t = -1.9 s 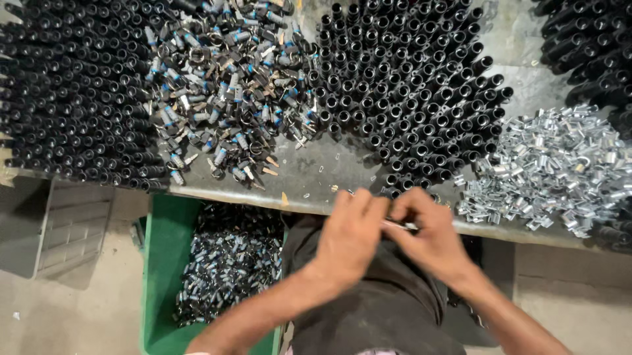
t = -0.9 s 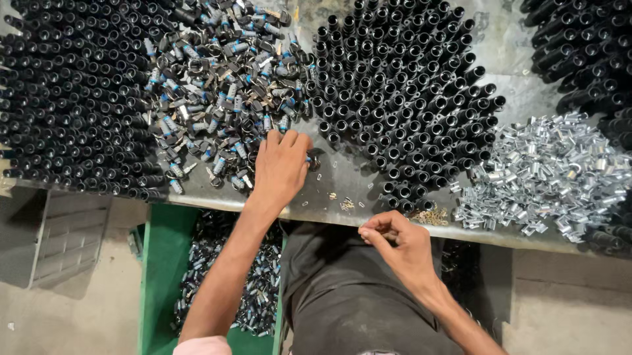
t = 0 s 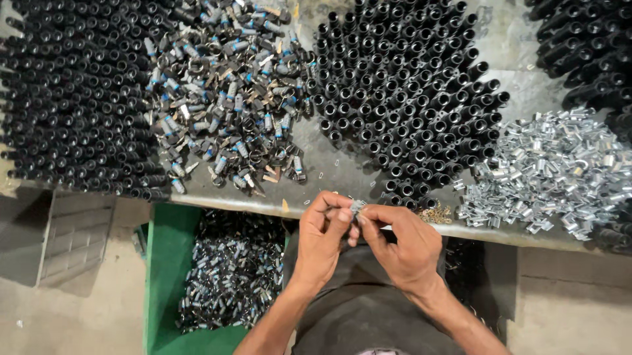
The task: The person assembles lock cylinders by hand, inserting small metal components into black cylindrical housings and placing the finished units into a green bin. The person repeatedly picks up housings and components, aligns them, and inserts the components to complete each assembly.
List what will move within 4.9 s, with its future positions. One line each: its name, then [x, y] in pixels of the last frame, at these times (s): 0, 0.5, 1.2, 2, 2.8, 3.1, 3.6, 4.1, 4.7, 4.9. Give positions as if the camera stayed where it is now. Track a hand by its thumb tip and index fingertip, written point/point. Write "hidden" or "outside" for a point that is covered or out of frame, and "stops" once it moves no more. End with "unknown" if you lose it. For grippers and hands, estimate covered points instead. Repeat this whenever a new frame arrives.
grey and blue lock core with keys: [357, 209] [378, 218] [363, 212] hidden hidden hidden hidden hidden hidden hidden
grey and blue lock core with keys: [297, 166] [297, 166] [297, 166] [297, 166] [302, 193] [328, 203] [350, 211] [390, 204] [364, 209] [349, 217]
black cylindrical lock housing: [335, 136] [335, 136] [352, 215] hidden hidden hidden hidden hidden hidden hidden
black cylindrical lock housing: [325, 125] [325, 125] [325, 125] [325, 125] [325, 125] [325, 125] [325, 125] [323, 124] [339, 208] [336, 218]
left hand: [348, 211]/[350, 207] [365, 209]/[364, 207] [359, 219]/[369, 204] [343, 191]/[322, 192] [300, 198]/[304, 188] [321, 207]/[329, 201] [345, 218]/[350, 207] [325, 130]/[320, 124] [352, 212]/[352, 191] [345, 220]/[355, 202]
right hand: [362, 216]/[372, 210] [385, 213]/[373, 208] [373, 222]/[371, 205] [445, 294]/[440, 265] [349, 226]/[340, 213] [360, 215]/[352, 206] [363, 217]/[365, 207] [392, 204]/[380, 199] [377, 216]/[373, 205] [359, 224]/[354, 214]

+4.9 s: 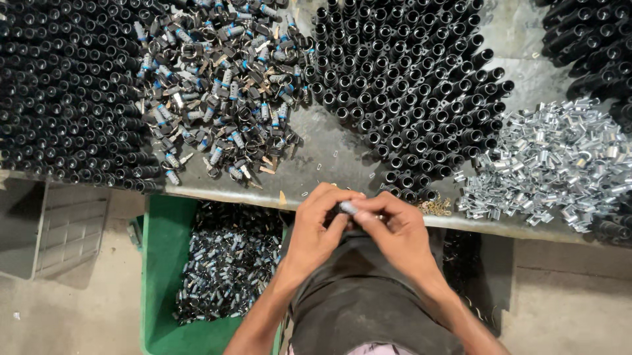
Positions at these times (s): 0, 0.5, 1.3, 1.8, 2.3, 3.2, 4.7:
grey and blue lock core with keys: [349, 208] [381, 215] hidden hidden hidden hidden hidden
grey and blue lock core with keys: hidden hidden [290, 154] [361, 205] [403, 232] [388, 220] hidden
black cylindrical lock housing: [336, 210] [368, 218] hidden hidden hidden hidden hidden
black cylindrical lock housing: hidden hidden [390, 171] [390, 171] [390, 171] [378, 222] hidden
left hand: [345, 211]/[355, 193] [368, 213]/[380, 194] [298, 158]/[287, 145] [354, 211]/[362, 205] [399, 237]/[398, 233] [383, 226]/[394, 209] [304, 173]/[307, 164]
right hand: [358, 215]/[354, 205] [369, 213]/[388, 206] [354, 216]/[352, 206] [372, 214]/[377, 207] [406, 236]/[405, 224] [396, 232]/[394, 216] [421, 271]/[413, 246]

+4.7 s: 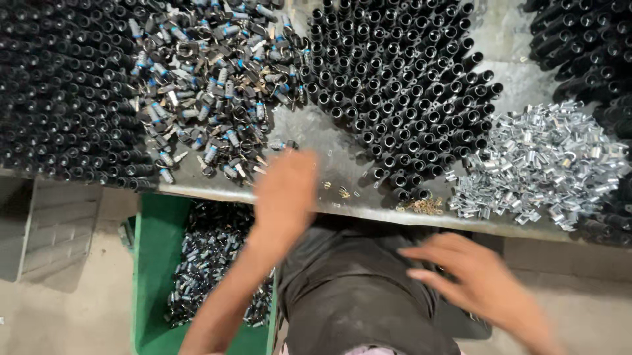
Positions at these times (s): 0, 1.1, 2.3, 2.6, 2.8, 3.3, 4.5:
grey and blue lock core with keys: hidden [309, 183] [314, 193] [306, 190] [299, 192] [328, 208] [399, 213]
black cylindrical lock housing: [379, 175] [379, 175] [379, 175] [379, 175] [379, 175] [379, 175] [376, 204]
left hand: [305, 179]/[308, 171] [304, 186]/[315, 181] [310, 198]/[315, 191] [298, 195]/[307, 189] [296, 199]/[301, 190] [319, 212]/[326, 207] [376, 216]/[377, 198]
right hand: [419, 280]/[411, 254] [336, 218]/[342, 191] [343, 204]/[342, 177] [322, 200]/[324, 171] [317, 218]/[323, 178] [349, 211]/[347, 204] [403, 221]/[401, 205]

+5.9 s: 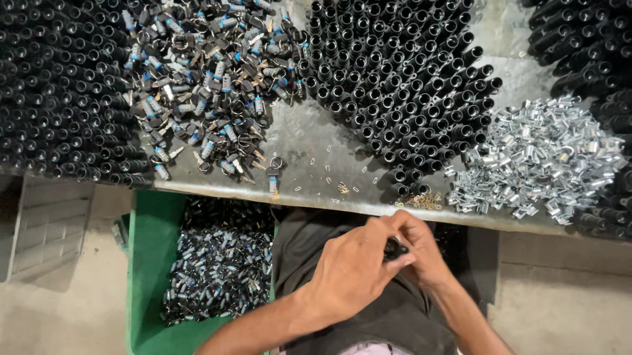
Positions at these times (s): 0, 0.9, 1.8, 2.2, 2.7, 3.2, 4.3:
grey and blue lock core with keys: [273, 183] [280, 189] [352, 202] [369, 203] [381, 206] [431, 211] [373, 221]
black cylindrical lock housing: hidden hidden [389, 157] [389, 157] [389, 157] [390, 156] [362, 218]
left hand: [412, 258]/[390, 227] [274, 187]/[281, 186] [344, 210]/[348, 199] [361, 207]/[368, 200] [373, 211]/[379, 203] [392, 169]/[387, 164] [354, 217]/[368, 203]
right hand: [389, 242]/[389, 235] [316, 215]/[321, 200] [365, 205]/[369, 196] [383, 206]/[390, 199] [393, 212]/[400, 206] [430, 206]/[422, 201] [365, 221]/[372, 213]

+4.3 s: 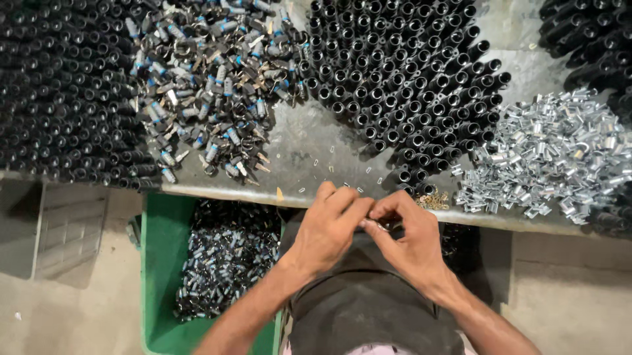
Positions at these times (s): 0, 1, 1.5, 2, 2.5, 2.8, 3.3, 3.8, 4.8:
grey and blue lock core with keys: hidden [268, 173] [273, 185] [287, 190] [332, 197] [346, 199] [358, 197] [361, 197] [390, 199]
black cylindrical lock housing: [376, 149] [376, 149] [376, 149] [376, 149] [376, 149] [376, 149] [376, 149] [376, 149] [370, 201]
left hand: [356, 219]/[369, 205] [269, 178]/[264, 167] [263, 179]/[278, 177] [285, 191]/[301, 183] [319, 202]/[330, 203] [336, 205]/[343, 200] [347, 203]/[355, 199] [351, 203]/[359, 199] [374, 209]/[380, 192]
right hand: [367, 224]/[374, 215] [313, 215]/[326, 173] [316, 215]/[320, 182] [320, 220]/[325, 212] [352, 203]/[343, 194] [355, 200]/[361, 193] [375, 208]/[377, 200] [377, 202]/[380, 195] [397, 206]/[397, 189]

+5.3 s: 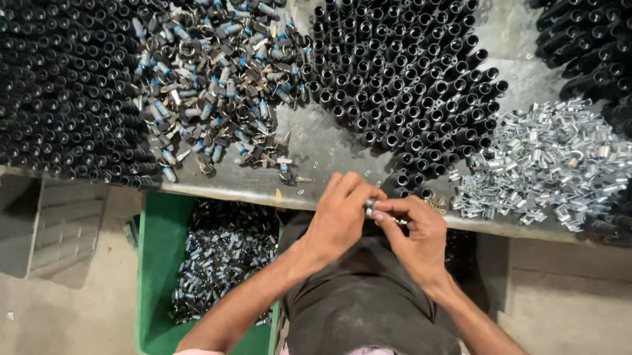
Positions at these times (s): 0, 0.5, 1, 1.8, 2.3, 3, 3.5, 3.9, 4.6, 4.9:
grey and blue lock core with keys: [371, 207] [396, 220] hidden hidden hidden hidden hidden hidden hidden hidden
grey and blue lock core with keys: [284, 168] [284, 168] [293, 159] [381, 234] [371, 228] [392, 214] [457, 247] [437, 235] [374, 216] hidden
black cylindrical lock housing: [364, 207] [387, 219] hidden hidden hidden hidden hidden hidden hidden hidden
black cylindrical lock housing: hidden hidden [409, 192] [409, 192] [409, 192] [409, 192] [409, 192] [397, 207] [368, 218] [450, 257]
left hand: [367, 203]/[379, 191] [374, 227]/[389, 204] [295, 165]/[282, 159] [371, 229]/[368, 229] [356, 204]/[374, 207] [382, 225]/[384, 213] [406, 225]/[393, 221] [403, 215]/[399, 208] [359, 227]/[379, 212] [416, 283]/[427, 246]
right hand: [380, 212]/[381, 203] [386, 222]/[394, 211] [410, 235]/[410, 215] [424, 217]/[426, 205] [390, 233]/[398, 234] [395, 221]/[404, 219] [456, 245]/[448, 236] [429, 236]/[422, 227] [379, 228]/[385, 226] [461, 272]/[456, 255]

